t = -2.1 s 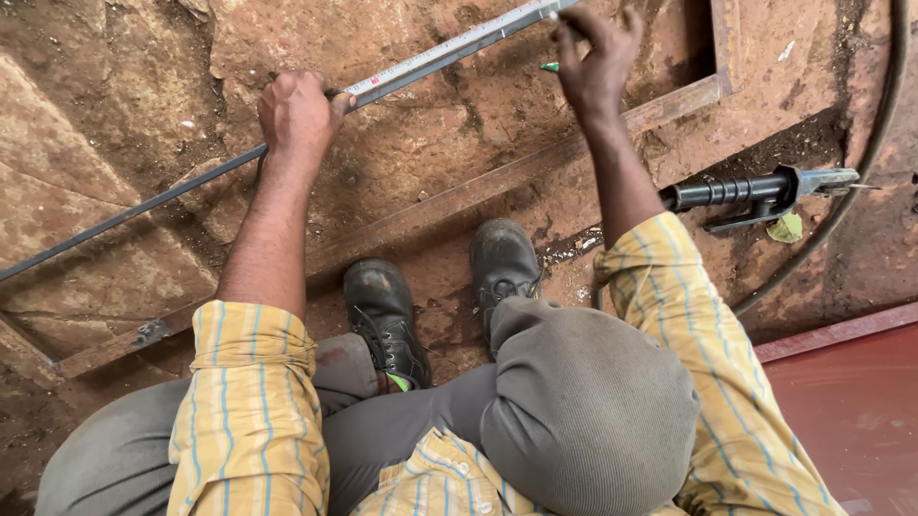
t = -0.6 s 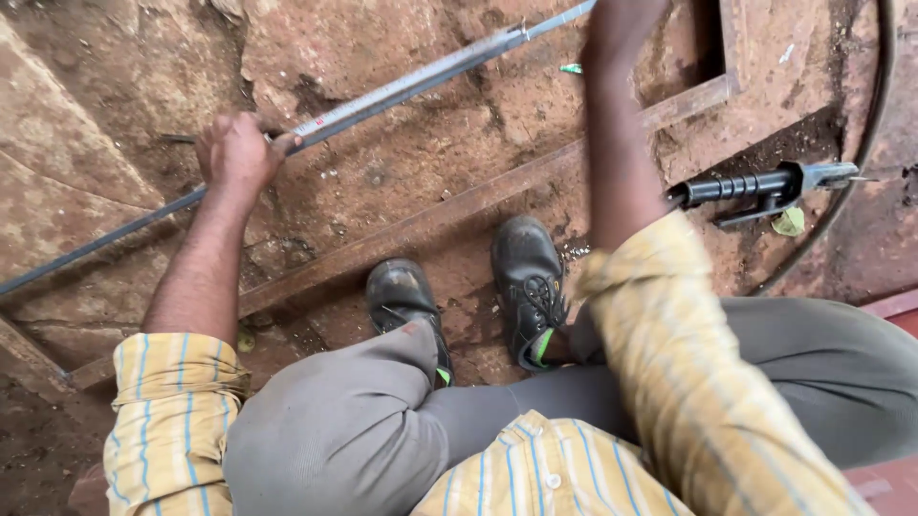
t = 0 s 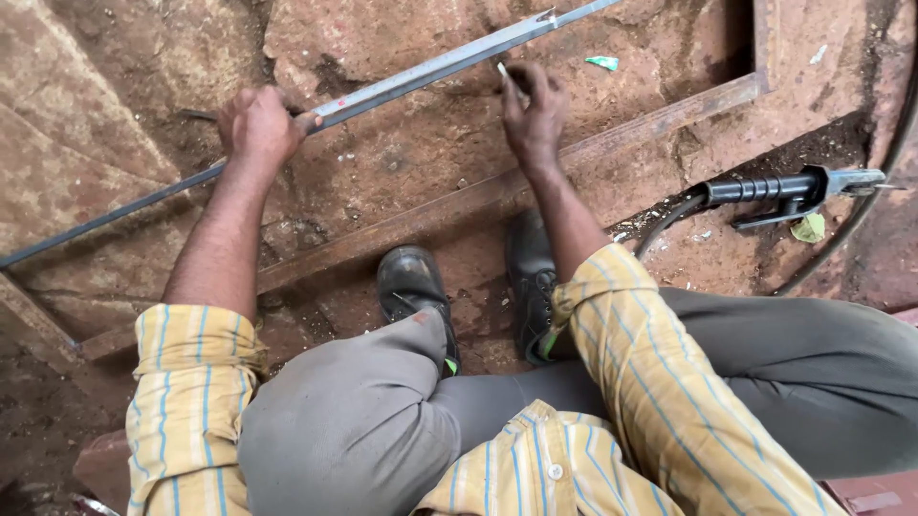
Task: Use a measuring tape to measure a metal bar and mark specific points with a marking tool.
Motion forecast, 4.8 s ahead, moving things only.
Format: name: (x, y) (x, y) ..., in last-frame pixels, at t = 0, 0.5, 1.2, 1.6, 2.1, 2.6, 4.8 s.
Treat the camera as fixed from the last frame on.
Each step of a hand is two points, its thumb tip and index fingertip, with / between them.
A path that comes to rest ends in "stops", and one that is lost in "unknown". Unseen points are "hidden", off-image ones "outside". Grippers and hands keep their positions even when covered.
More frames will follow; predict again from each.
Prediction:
steel measuring tape: (409, 76) (409, 72) (416, 74) (415, 68) (415, 64) (418, 62) (378, 37)
small white chalk piece: (502, 70) (473, 58) (491, 59) (501, 60) (504, 71) (503, 70) hidden
left hand: (314, 126)/(292, 117) (321, 124)/(298, 115) (324, 122)/(298, 116) (326, 117)/(296, 110) (320, 111)/(298, 99) stops
right hand: (505, 77)/(506, 68) (476, 62)/(476, 55) (498, 78)/(498, 87) (505, 68)/(499, 58) (508, 78)/(506, 58) (506, 78)/(504, 59) unknown

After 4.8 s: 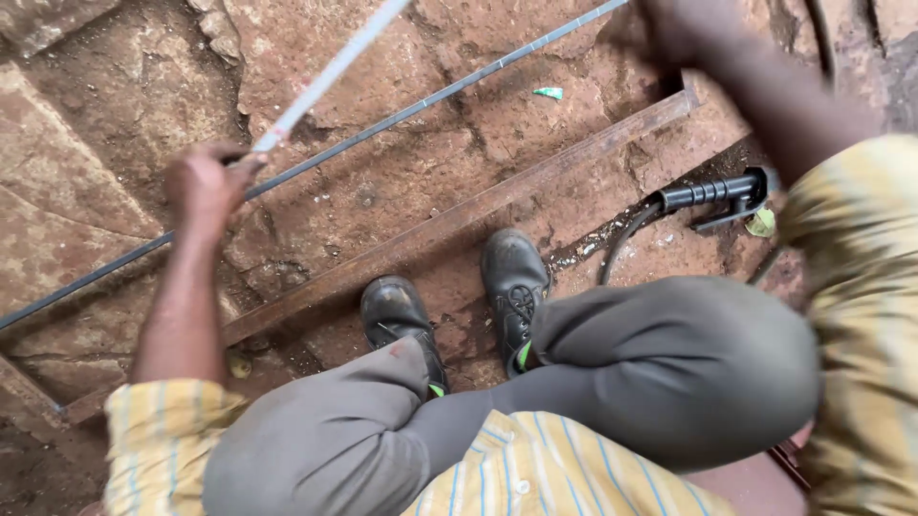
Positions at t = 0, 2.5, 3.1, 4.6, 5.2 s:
steel measuring tape: (308, 97) (239, 76) (481, 35) (490, 36) (489, 35)
small white chalk piece: hidden hidden outside outside (606, 18)
left hand: (256, 167)/(243, 160) (162, 173)/(134, 169) (404, 88)/(389, 82) (415, 74)/(394, 71) (415, 73)/(397, 72)

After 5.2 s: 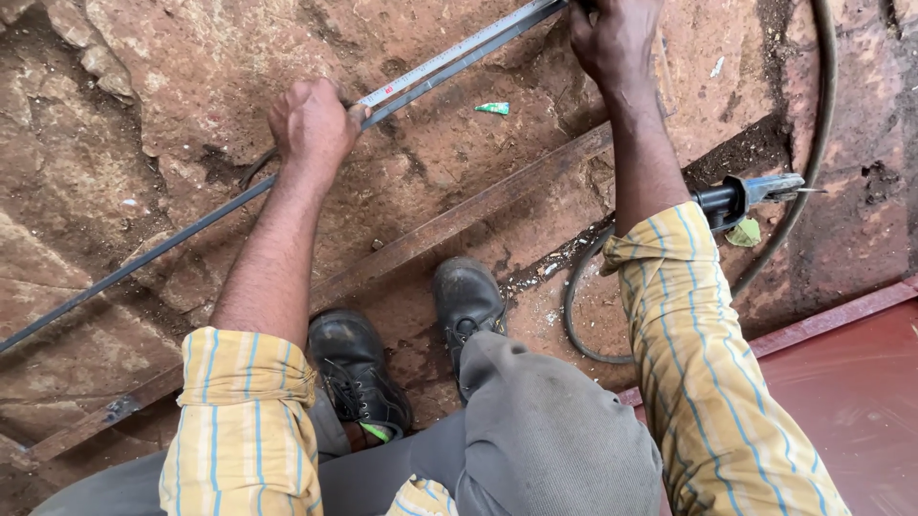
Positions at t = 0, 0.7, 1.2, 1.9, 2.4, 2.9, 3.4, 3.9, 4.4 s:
steel measuring tape: (438, 62) (402, 82) (405, 81) (402, 84) (395, 79) (439, 57) (414, 66) (369, 103) (380, 97)
small white chalk piece: (573, 33) (566, 68) (535, 25) (519, 30) hidden hidden hidden (541, 97) (544, 93)
left hand: (356, 111)/(338, 110) (314, 143)/(290, 137) (318, 143)/(294, 135) (318, 141)/(297, 132) (324, 139)/(303, 133) (361, 106)/(338, 103) (340, 118)/(318, 113) (277, 164)/(253, 161) (294, 159)/(265, 154)
right hand: (579, 3)/outside (573, 70)/(570, 59) (546, 35)/(540, 20) (529, 35)/(522, 24) (533, 64)/(526, 66) (550, 105)/(543, 93) (552, 105)/(545, 85) stops

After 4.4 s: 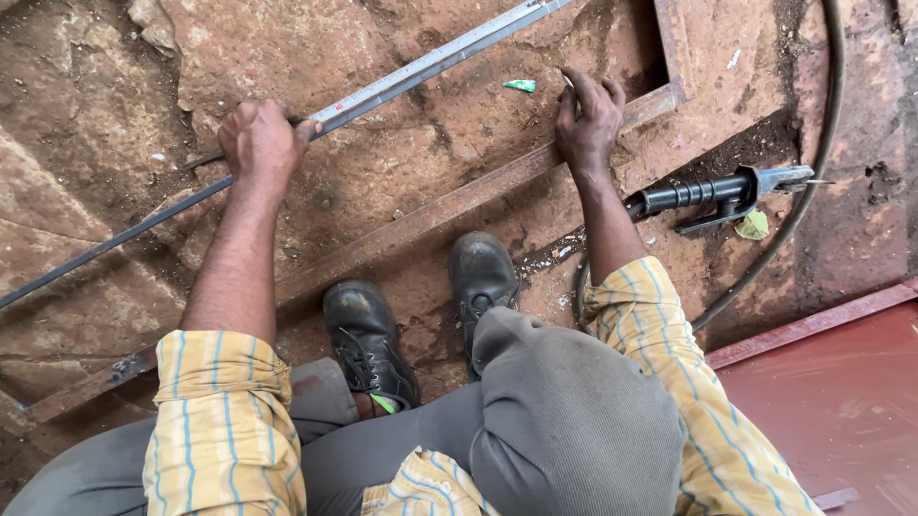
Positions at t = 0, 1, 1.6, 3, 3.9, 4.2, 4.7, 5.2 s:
steel measuring tape: (402, 75) (393, 73) (402, 69) (404, 73) (401, 70) (342, 68) (329, 98) (328, 99)
small white chalk piece: (567, 79) hidden (513, 32) hidden hidden (503, 75) (482, 74) (463, 45)
left hand: (313, 130)/(283, 124) (304, 122)/(282, 121) (311, 125)/(290, 119) (314, 125)/(293, 117) (311, 123)/(287, 120) (273, 123)/(255, 117) (241, 160)/(218, 149) (243, 162)/(222, 150)
right hand: (570, 86)/(565, 66) (466, 53)/(457, 47) (518, 34)/(510, 27) (513, 36)/(503, 27) (508, 41)/(500, 47) (509, 79)/(502, 76) (486, 80)/(481, 67) (471, 47)/(465, 45)

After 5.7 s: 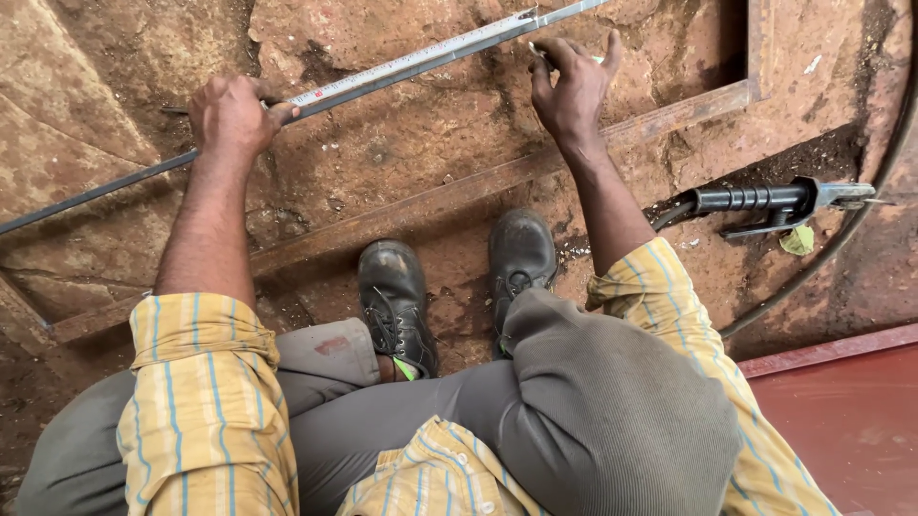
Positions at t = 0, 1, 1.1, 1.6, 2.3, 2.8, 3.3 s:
small white chalk piece: (534, 47) (492, 53) (501, 38) (503, 35) (495, 42) (497, 44) hidden
right hand: (539, 54)/(533, 45) (496, 59)/(496, 48) (504, 50)/(502, 40) (510, 42)/(506, 42) (503, 51)/(497, 39) (504, 49)/(500, 49) (536, 95)/(526, 88)

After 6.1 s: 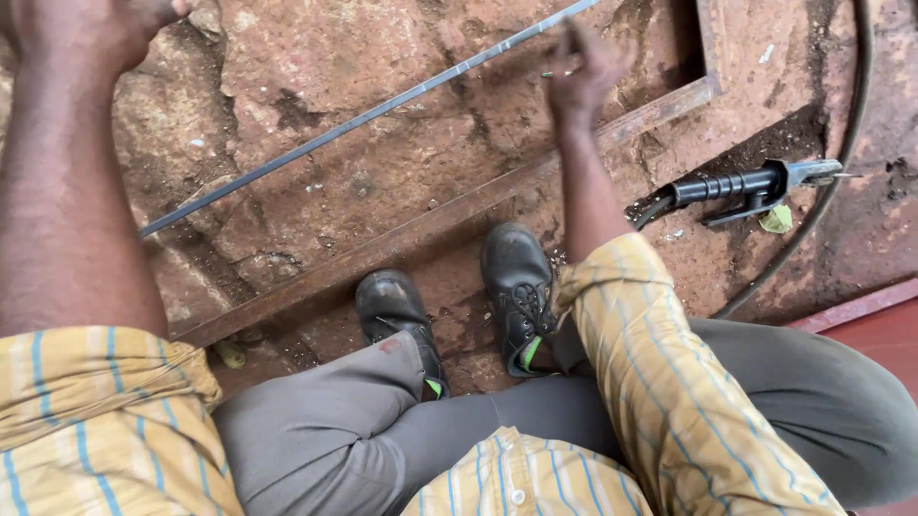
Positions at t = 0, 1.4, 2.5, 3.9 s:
steel measuring tape: hidden hidden (215, 55) (331, 120)
small white chalk piece: (549, 73) (580, 27) (488, 87) (463, 108)
right hand: (559, 29)/(559, 19) (595, 31)/(591, 25) (499, 97)/(494, 80) (473, 110)/(465, 107)

